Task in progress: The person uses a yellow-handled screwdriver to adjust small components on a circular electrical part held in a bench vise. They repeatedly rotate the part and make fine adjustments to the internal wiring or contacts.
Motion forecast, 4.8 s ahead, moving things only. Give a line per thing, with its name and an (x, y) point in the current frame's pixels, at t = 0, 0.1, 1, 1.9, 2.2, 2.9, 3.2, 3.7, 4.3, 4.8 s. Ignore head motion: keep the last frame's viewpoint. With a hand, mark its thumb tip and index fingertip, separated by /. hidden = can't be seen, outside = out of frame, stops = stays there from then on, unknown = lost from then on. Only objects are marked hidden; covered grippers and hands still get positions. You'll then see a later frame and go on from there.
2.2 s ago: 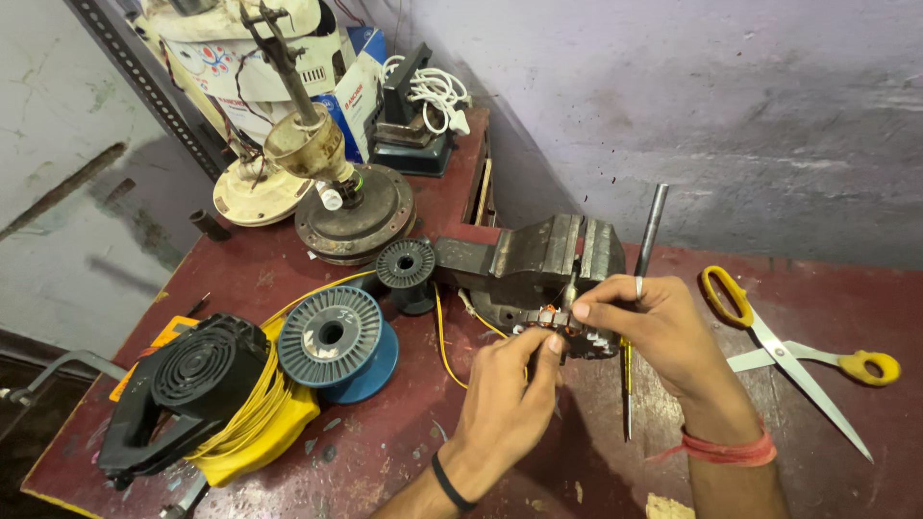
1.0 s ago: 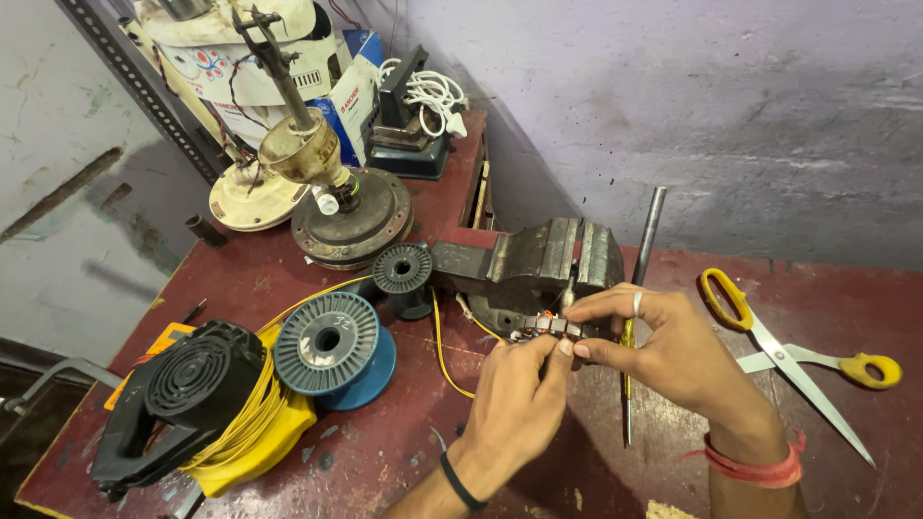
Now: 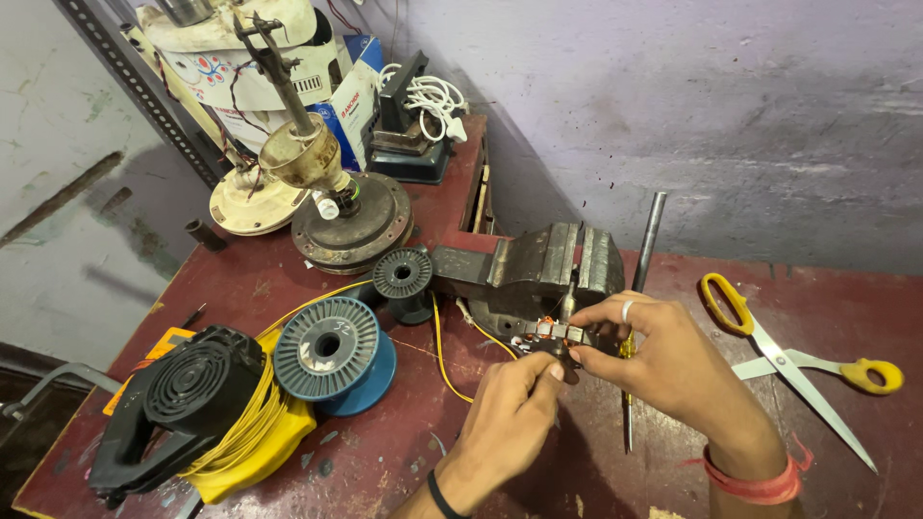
blue wire spool: (333, 355) (333, 355) (333, 355) (346, 353) (349, 346) (370, 350) (378, 352) (365, 374) (342, 380) (342, 380)
circular fan stator with copper coils: (560, 337) (559, 337) (562, 338) (575, 343) (575, 343) (575, 343) (575, 343) (575, 343) (579, 338) (585, 337)
thin copper wire: (459, 359) (458, 359) hidden hidden hidden hidden hidden (457, 501) hidden hidden
left hand: (557, 364)/(565, 381) (554, 372)/(567, 383) (537, 395)/(537, 400) (386, 370)/(361, 338) (397, 363)/(367, 321) (402, 377)/(384, 312) (391, 399)/(396, 319) (392, 427)/(387, 336) (557, 337)/(575, 292) (567, 344)/(585, 315)
right hand: (574, 355)/(570, 317) (574, 355)/(570, 316) (566, 355)/(574, 320) (446, 446)/(448, 389) (425, 429)/(414, 345) (443, 432)/(433, 409) (467, 467)/(451, 456) outside outside/(480, 487) (581, 357)/(589, 350)

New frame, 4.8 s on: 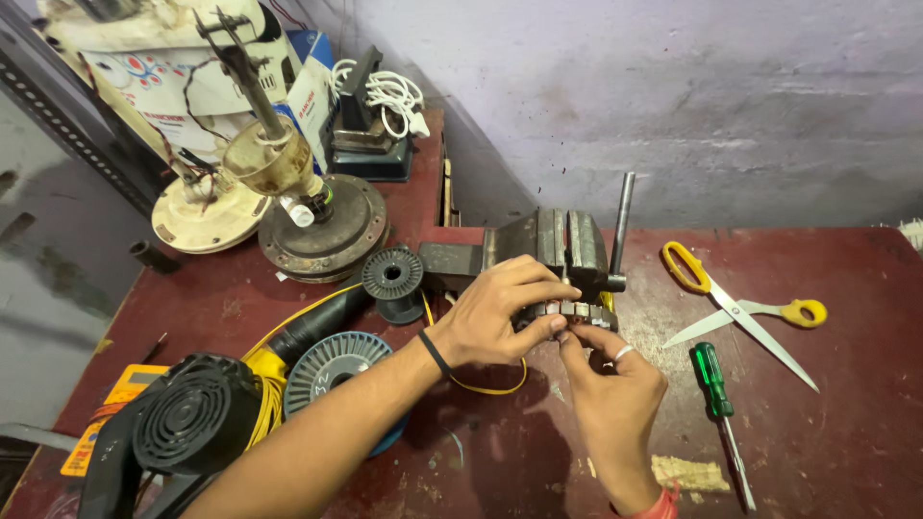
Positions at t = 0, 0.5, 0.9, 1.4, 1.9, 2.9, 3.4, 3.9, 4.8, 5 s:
yellow-handled screwdriver: (610, 319) (610, 319) (610, 319) (610, 319) (618, 350) (725, 370) (714, 365) (718, 331) (683, 417) (696, 416)
left hand: (558, 323)/(571, 294) (580, 332)/(582, 305) (569, 327)/(576, 295) (575, 338)/(579, 306) stops
right hand: (568, 334)/(573, 327) (570, 492)/(570, 486) (568, 355)/(578, 339) (536, 485)/(537, 475) (602, 367)/(631, 347) (639, 363)/(655, 345) (641, 362)/(650, 348) (628, 333)/(640, 319) (617, 381)/(620, 370) (620, 376)/(625, 369)

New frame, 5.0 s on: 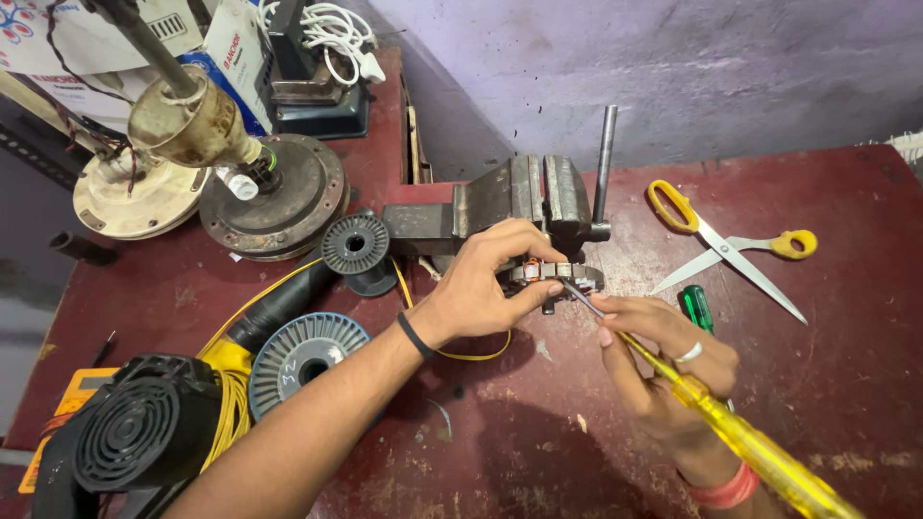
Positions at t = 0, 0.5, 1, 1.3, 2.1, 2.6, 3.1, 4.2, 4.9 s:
yellow-handled screwdriver: (704, 404) (651, 415) (637, 415) (633, 419) (599, 408) (597, 413) (597, 417) (603, 434) (662, 333)
left hand: (558, 289)/(558, 261) (556, 295)/(555, 267) (554, 300)/(555, 269) (553, 297)/(552, 267) (552, 302)/(553, 272) (549, 290)/(549, 265) (554, 290)/(553, 263) (563, 285)/(563, 258) (541, 283)/(541, 229)
right hand: (608, 327)/(612, 320) (588, 341)/(601, 333) (588, 348)/(595, 342) (579, 346)/(588, 343) (569, 343)/(580, 353) (556, 327)/(568, 327) (564, 318)/(573, 321) (580, 328)/(588, 336) (643, 324)/(652, 326)

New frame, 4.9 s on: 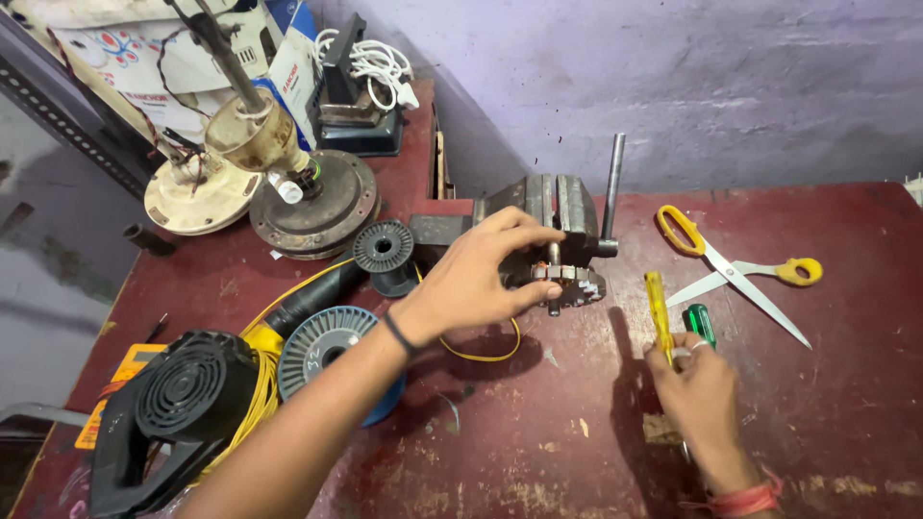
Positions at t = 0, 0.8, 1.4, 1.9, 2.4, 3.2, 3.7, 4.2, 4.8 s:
yellow-handled screwdriver: (668, 350) (661, 360) (649, 376) stops
thin copper wire: hidden hidden hidden hidden hidden (429, 384) (432, 383) (431, 382) (558, 386)
left hand: (551, 293)/(553, 243) (551, 373)/(552, 369) (543, 280)/(554, 318) (552, 284)/(556, 322) (556, 289)/(557, 323) (558, 325)/(556, 363) (542, 329)/(561, 325) (539, 362)/(557, 363) (539, 450)/(545, 446)
right hand: (654, 347)/(663, 350) (569, 328)/(570, 292) (569, 288)/(583, 272) (566, 292)/(565, 256) (569, 299)/(565, 264) (568, 300)/(570, 267) (561, 301)/(562, 269) (557, 297)/(558, 265) (562, 315)/(559, 291)

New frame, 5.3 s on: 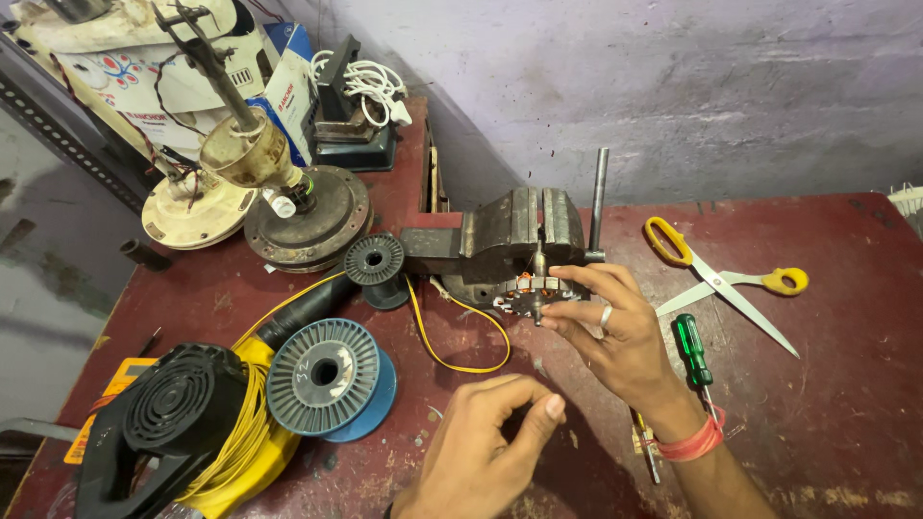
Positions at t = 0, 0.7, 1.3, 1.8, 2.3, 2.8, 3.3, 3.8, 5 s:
left hand: (555, 398)/(550, 412) (531, 303)/(543, 339) (529, 310)/(534, 351) (555, 301)/(532, 336) (555, 301)/(534, 338) (540, 322)/(536, 364) (555, 333)/(541, 375) (559, 346)/(539, 385) (556, 378)/(526, 414)
right hand: (548, 327)/(547, 305) (554, 305)/(561, 284) (571, 296)/(574, 276) (575, 314)/(576, 299) (574, 303)/(570, 270) (562, 308)/(559, 270) (565, 312)/(561, 279) stops

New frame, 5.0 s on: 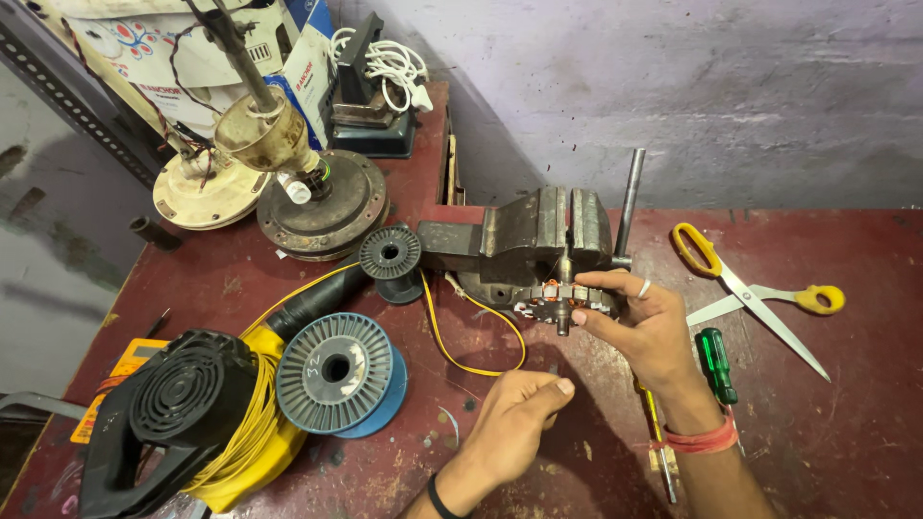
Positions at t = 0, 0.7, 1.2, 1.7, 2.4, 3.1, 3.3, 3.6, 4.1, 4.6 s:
yellow-handled screwdriver: (652, 409) (652, 409) (652, 409) (652, 409) (652, 409) (652, 409) (652, 409) (645, 402) (805, 371) (729, 374)
thin copper wire: (464, 392) (518, 365) (555, 347) (559, 351) hidden hidden hidden hidden hidden hidden
left hand: (568, 383)/(535, 416) (561, 352)/(572, 354) (543, 365)/(556, 371) (546, 376)/(557, 380) (528, 345)/(530, 325) (568, 305)/(572, 264) (572, 309)/(575, 266) (570, 310)/(571, 274) (559, 310)/(566, 277) (558, 308)/(568, 277)
right hand: (577, 319)/(577, 280) (576, 319)/(574, 281) (574, 318)/(572, 281) (572, 318)/(576, 285) (564, 302)/(571, 276) (573, 307)/(579, 269) (630, 320)/(661, 264) (647, 422)/(671, 399) (721, 389)/(711, 380) (621, 340)/(636, 321)

